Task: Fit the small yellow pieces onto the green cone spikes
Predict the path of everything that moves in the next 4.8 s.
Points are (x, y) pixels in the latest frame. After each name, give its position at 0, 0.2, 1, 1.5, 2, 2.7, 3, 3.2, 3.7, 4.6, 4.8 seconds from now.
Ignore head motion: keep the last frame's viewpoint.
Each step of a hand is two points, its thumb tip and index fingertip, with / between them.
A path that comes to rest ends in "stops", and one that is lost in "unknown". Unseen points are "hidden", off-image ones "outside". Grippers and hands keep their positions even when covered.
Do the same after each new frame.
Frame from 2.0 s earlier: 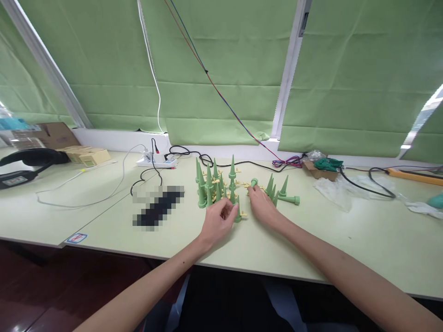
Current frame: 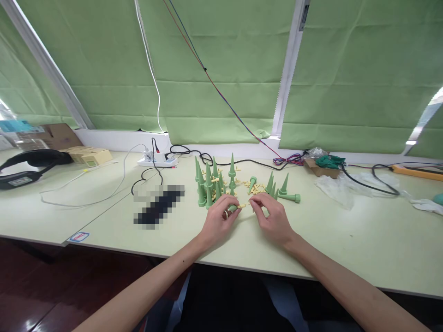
small yellow piece: (249, 201) (249, 202) (246, 209) (248, 212) (243, 210) stops
left hand: (239, 209)/(240, 207) (238, 208)/(239, 207) (244, 213)/(245, 214) (245, 216)/(247, 217) (242, 213)/(244, 213) (242, 214)/(244, 212) (241, 212)/(242, 212) (241, 213)/(243, 212) (241, 212)/(242, 212) (242, 212)/(244, 214) (242, 213)/(245, 215)
right hand: (254, 203)/(249, 205) (254, 203)/(250, 207) (250, 206)/(248, 213) (250, 205)/(251, 216) (246, 209)/(248, 217) (246, 209)/(253, 221) (246, 210)/(247, 215) (247, 208)/(250, 216) (245, 211)/(245, 212) stops

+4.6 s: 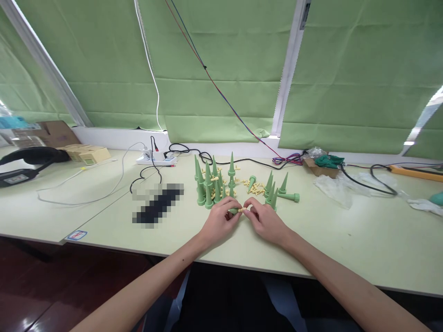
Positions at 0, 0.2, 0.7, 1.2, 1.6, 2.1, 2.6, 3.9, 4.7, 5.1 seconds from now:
green cone spike: (233, 211) (233, 211) (235, 215) (234, 215) (234, 216) (234, 218) (235, 218) (238, 213) (239, 187) (232, 183)
left hand: (241, 212)/(244, 213) (241, 212)/(244, 214) (240, 214)/(246, 215) (239, 212)/(244, 216) (239, 213)/(243, 218) (240, 215)/(243, 220) (241, 216)/(244, 220) (241, 219)/(246, 209) (245, 223)/(248, 224) (245, 225)/(248, 228)
right hand: (246, 210)/(244, 211) (247, 210)/(245, 213) (246, 209)/(249, 218) (247, 209)/(245, 214) (246, 210)/(246, 215) (246, 211)/(247, 218) (246, 210)/(249, 219) (241, 214)/(240, 209) (241, 177)/(241, 180) (235, 177)/(236, 182)

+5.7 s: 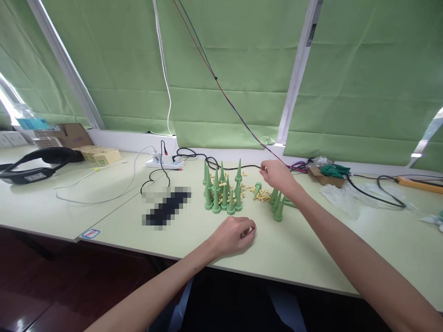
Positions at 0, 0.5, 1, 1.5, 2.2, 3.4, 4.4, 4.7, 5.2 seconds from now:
green cone spike: (257, 190) hidden hidden hidden (254, 209) (251, 194) (245, 208) (242, 214) (242, 213)
pile of small yellow pieces: (263, 196) (263, 196) (259, 199) (256, 204) (253, 207) (255, 210) stops
left hand: (252, 231)/(253, 236) (251, 232)/(251, 237) (251, 232)/(250, 239) (250, 231)/(248, 239) (254, 230)/(247, 239) (247, 219)/(247, 216) (243, 209)/(245, 213) (244, 212)/(238, 218) (245, 216)/(237, 221)
right hand: (263, 170)/(262, 173) (257, 186)/(253, 190) (258, 193)/(251, 189) (258, 198)/(253, 198) (258, 200)/(254, 200) (255, 196)/(251, 194) (251, 215)/(242, 207) (262, 204)/(252, 199) (260, 200)/(251, 197)

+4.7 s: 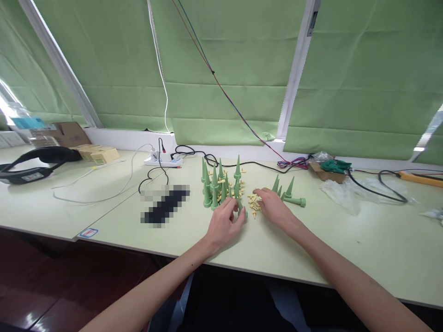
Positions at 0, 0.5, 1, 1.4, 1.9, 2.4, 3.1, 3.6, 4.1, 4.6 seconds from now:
green cone spike: (242, 211) (242, 211) (242, 211) (240, 206) (240, 207) (239, 207) (236, 204) (238, 205) stops
small yellow piece: hidden hidden hidden (245, 193) (249, 205) (249, 203) (247, 206) stops
left hand: (243, 209)/(237, 215) (245, 213)/(237, 219) (246, 214)/(238, 219) (245, 211)/(237, 218) (244, 203)/(238, 211) (243, 201)/(239, 210) (240, 201)/(237, 206) (244, 205)/(241, 213) (243, 207)/(241, 215) (244, 209)/(242, 217)
right hand: (261, 201)/(252, 196) (260, 197)/(251, 194) (256, 196)/(250, 196) (247, 192)/(245, 196) (252, 204)/(250, 208) (252, 204)/(251, 207) (249, 208)/(248, 211) (249, 207)/(248, 212) (248, 207)/(246, 206) (248, 207)/(247, 209)

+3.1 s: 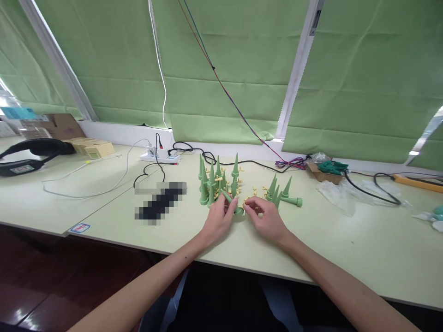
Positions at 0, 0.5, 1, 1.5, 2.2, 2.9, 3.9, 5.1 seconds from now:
green cone spike: (233, 203) (234, 203) (236, 204) (236, 205) (236, 205) (242, 210) (245, 212) (241, 208)
left hand: (237, 199)/(234, 205) (240, 204)/(237, 212) (240, 206)/(237, 214) (241, 208)/(239, 215) (239, 205)/(238, 210) (244, 214)/(248, 208) (244, 209)/(238, 218) (235, 201)/(232, 218)
right hand: (246, 207)/(244, 209) (245, 206)/(244, 211) (244, 206)/(243, 205) (245, 206)/(244, 207) (243, 205)/(245, 212) (247, 201)/(254, 215) (249, 197)/(255, 211) (245, 199)/(253, 215)

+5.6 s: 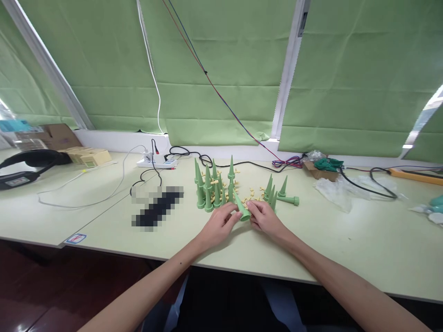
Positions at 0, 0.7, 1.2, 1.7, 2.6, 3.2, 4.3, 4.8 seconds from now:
left hand: (241, 211)/(236, 224) (240, 213)/(244, 207) (236, 204)/(237, 222) (240, 210)/(232, 220) (238, 212)/(240, 197) (237, 210)/(239, 204) (238, 211)/(242, 204) (239, 210)/(241, 211)
right hand: (246, 202)/(254, 215) (245, 199)/(254, 213) (246, 203)/(253, 217) (247, 202)/(254, 216) (244, 196)/(252, 213) (243, 200)/(246, 214) (241, 207)/(246, 219) (241, 208)/(250, 219)

